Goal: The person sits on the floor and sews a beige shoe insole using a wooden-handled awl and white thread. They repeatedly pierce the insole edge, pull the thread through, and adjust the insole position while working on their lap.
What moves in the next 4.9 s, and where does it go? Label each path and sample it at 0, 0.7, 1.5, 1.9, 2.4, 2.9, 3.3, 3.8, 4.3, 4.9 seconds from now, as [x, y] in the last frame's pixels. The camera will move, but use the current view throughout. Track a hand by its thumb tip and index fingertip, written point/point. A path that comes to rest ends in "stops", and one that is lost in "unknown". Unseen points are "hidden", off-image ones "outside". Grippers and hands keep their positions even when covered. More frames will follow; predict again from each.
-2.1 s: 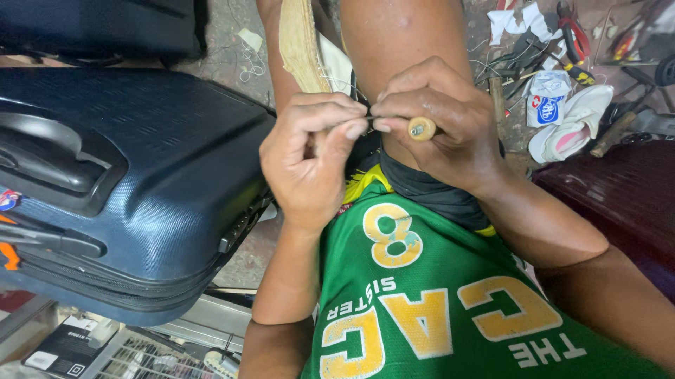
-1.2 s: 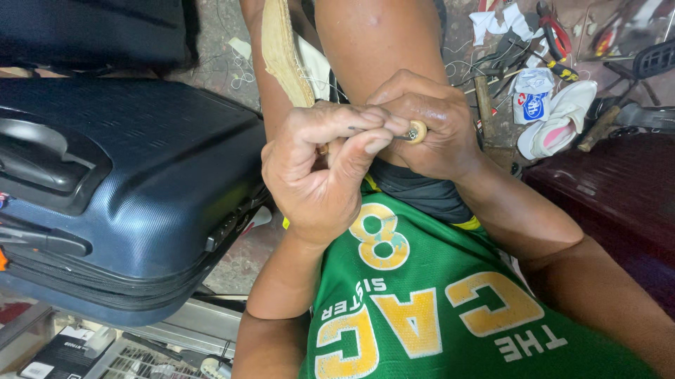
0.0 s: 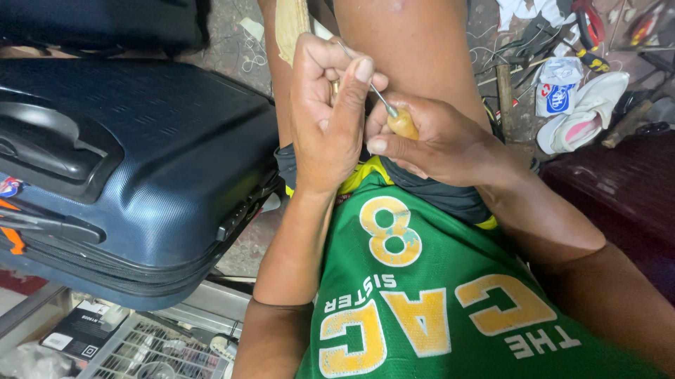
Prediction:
wooden-handled awl: [398, 118] [405, 103] [429, 27] [447, 37] [470, 25] [487, 30] [503, 22] [516, 24] [511, 45] outside
black and yellow pliers: hidden hidden [585, 78] [503, 96] [509, 80] outside outside outside outside outside
left hand: [365, 63]/[352, 75] [327, 68]/[350, 62] [480, 68]/[458, 75] [481, 68]/[474, 38] [507, 51]/[478, 53] [516, 62]/[485, 66] [513, 63]/[487, 59] [514, 67]/[488, 67] [494, 94]/[474, 80] [514, 67]/[476, 18]
right hand: [374, 142]/[379, 146] [413, 105]/[386, 111] [569, 8]/[553, 12] [486, 102]/[491, 103] [485, 96]/[499, 87] [643, 44]/[624, 52] [584, 50]/[578, 15] [592, 39]/[640, 26] [578, 61]/[609, 7] outside

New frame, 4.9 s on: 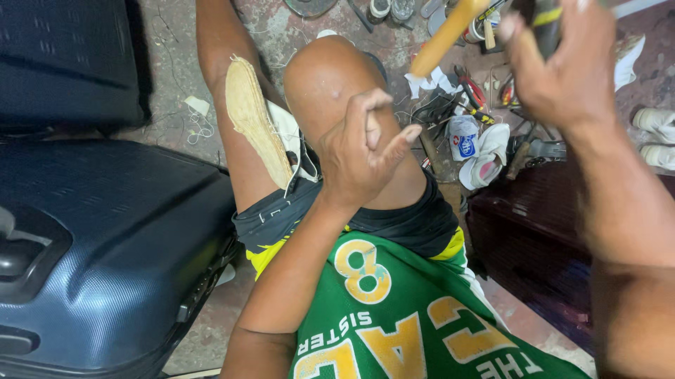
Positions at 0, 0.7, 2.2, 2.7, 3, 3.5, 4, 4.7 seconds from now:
wooden-handled awl: [464, 15] [394, 13] hidden hidden hidden hidden [376, 81] [381, 98]
black and yellow pliers: [544, 21] outside hidden hidden hidden hidden [447, 2] [438, 124]
left hand: [420, 131]/[386, 100] [397, 58]/[348, 8] [410, 55]/[391, 36] [410, 53]/[393, 40] [409, 55]/[393, 47] [363, 46]/[329, 23] [378, 107]/[358, 111] [390, 128]/[372, 134]
right hand: [506, 32]/[526, 32] outside unknown

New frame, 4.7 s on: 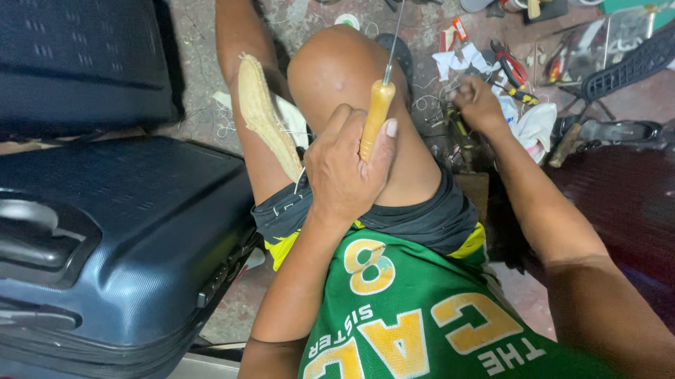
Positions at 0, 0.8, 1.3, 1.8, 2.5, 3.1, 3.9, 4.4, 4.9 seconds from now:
wooden-handled awl: [383, 92] [398, 106] [429, 92] [391, 147] [394, 144] [406, 155] [390, 156] [376, 157] [374, 154]
small brass collet nut: hidden hidden [327, 137] [334, 142] [339, 142] [342, 142] [353, 151] stops
left hand: [392, 125]/[375, 130] [405, 131]/[382, 135] [309, 118]/[338, 110] [283, 128]/[331, 85] [360, 142]/[366, 132] [324, 144]/[348, 135] [348, 155]/[353, 148] [347, 157]/[361, 148] [346, 152]/[332, 116]
right hand: [444, 86]/[449, 78] [415, 70]/[418, 78] [435, 94]/[410, 86] [366, 160]/[375, 133] [371, 142]/[378, 129] [401, 166]/[406, 138] [389, 168]/[404, 145] [379, 164]/[387, 150] [379, 165]/[383, 152]

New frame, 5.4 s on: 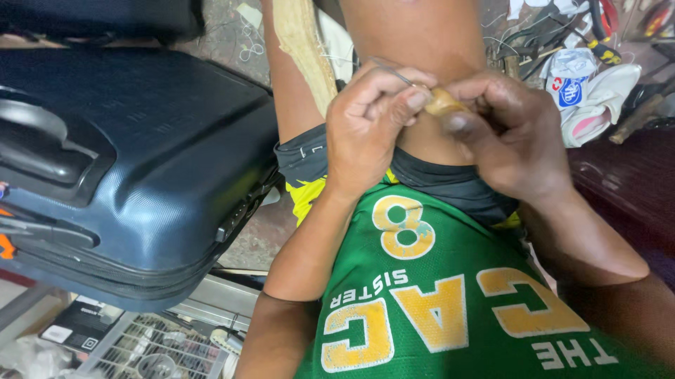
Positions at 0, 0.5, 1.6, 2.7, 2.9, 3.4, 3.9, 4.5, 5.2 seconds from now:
wooden-handled awl: [439, 101] [438, 110] [395, 131] [370, 53] [338, 51] [398, 49] [443, 113] [549, 40] [525, 44]
beige wedge-soled shoe: [304, 47] [304, 47] [304, 47] [314, 62] [314, 65] [328, 82] [375, 118] [403, 78] [397, 72]
small brass collet nut: [421, 91] hidden [378, 117] [353, 34] [313, 37] [360, 61] [424, 93] hidden hidden
white sewing thread: hidden hidden hidden hidden hidden hidden [404, 128] [452, 107] [439, 93]
left hand: [418, 97]/[419, 101] [418, 100]/[419, 109] [368, 116]/[375, 116] [349, 101]/[297, 70] [361, 93]/[282, 47] [358, 132]/[287, 80] [406, 180]/[341, 126] [423, 156]/[372, 88] [411, 134]/[413, 119]
right hand: [448, 113]/[448, 101] [429, 130]/[455, 105] [401, 137]/[393, 144] [362, 83]/[376, 57] [348, 72]/[349, 43] [374, 92]/[382, 59] [418, 136]/[441, 111] [492, 98]/[506, 56] [481, 83]/[485, 46]

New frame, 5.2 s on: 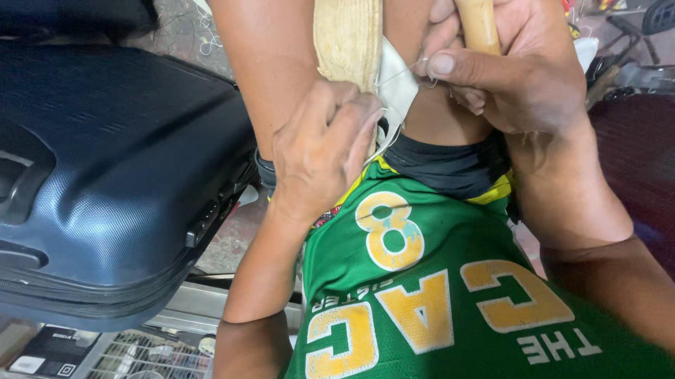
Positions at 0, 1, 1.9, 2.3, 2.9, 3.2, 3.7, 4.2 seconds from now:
wooden-handled awl: [477, 15] [475, 36] [403, 78] [433, 84] [472, 91] [489, 94] [454, 111] [454, 96]
beige wedge-soled shoe: [353, 53] [349, 75] [341, 53] [369, 76] [362, 71] [363, 70] [347, 76] [347, 76]
small brass collet nut: hidden hidden [381, 65] [416, 74] [461, 85] [481, 90] [454, 102] [451, 88]
white sewing thread: [399, 74] [399, 85] [360, 111] [416, 69] [404, 59] [412, 68] [401, 57] [401, 57]
left hand: [375, 117]/[374, 101] [300, 114]/[298, 74] [401, 131]/[343, 48] [415, 145]/[336, 47] [413, 148]/[342, 48] [404, 145]/[335, 45] [340, 134]/[314, 78] [327, 119]/[305, 95]
right hand: [438, 59]/[438, 20] [449, 64]/[440, 40] [378, 126]/[391, 95] [516, 43]/[529, 25] [557, 44]/[551, 50] [492, 93]/[488, 85] [429, 128]/[430, 84] [439, 95]/[439, 81]

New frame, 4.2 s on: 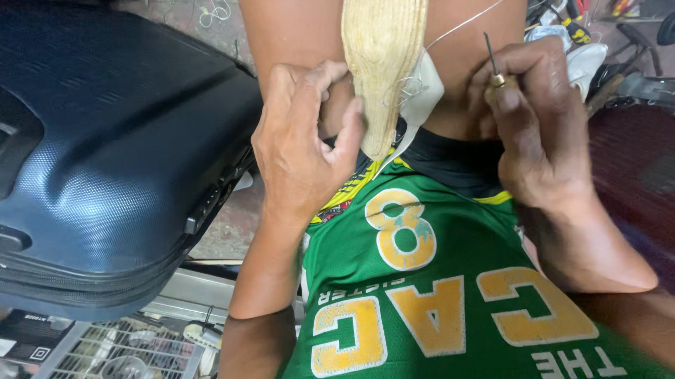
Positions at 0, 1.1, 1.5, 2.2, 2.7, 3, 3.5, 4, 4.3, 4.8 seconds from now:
wooden-handled awl: [500, 89] [500, 96] [443, 92] [517, 95] [540, 81] [502, 124] [450, 138] [452, 138] [464, 131] [464, 140]
beige wedge-soled shoe: [383, 58] [383, 58] [386, 61] [454, 96] [480, 79] [436, 96] [386, 106] [390, 113] [399, 119] [390, 108]
small brass collet nut: [498, 80] [501, 84] [436, 81] [518, 73] [541, 63] [501, 112] [448, 127] [450, 127] [461, 121] [459, 130]
white sewing thread: [441, 38] [449, 80] [444, 38] [497, 37] [522, 12] [378, 159] [334, 151] [434, 130] [446, 125] [365, 155]
left hand: [358, 103]/[339, 74] [354, 111]/[343, 87] [350, 114]/[353, 92] [385, 167]/[375, 115] [418, 151]/[401, 91] [389, 162]/[354, 172] [285, 143]/[279, 177] [369, 161]/[352, 126] [373, 155]/[366, 145] [366, 160]/[357, 161]
right hand: [486, 87]/[484, 72] [441, 142]/[464, 57] [395, 99]/[421, 81] [494, 114]/[501, 125] [516, 110]/[500, 107] [451, 149]/[459, 139] [406, 149]/[418, 134] [410, 150]/[421, 132] [419, 151]/[425, 130] [430, 163]/[446, 115]

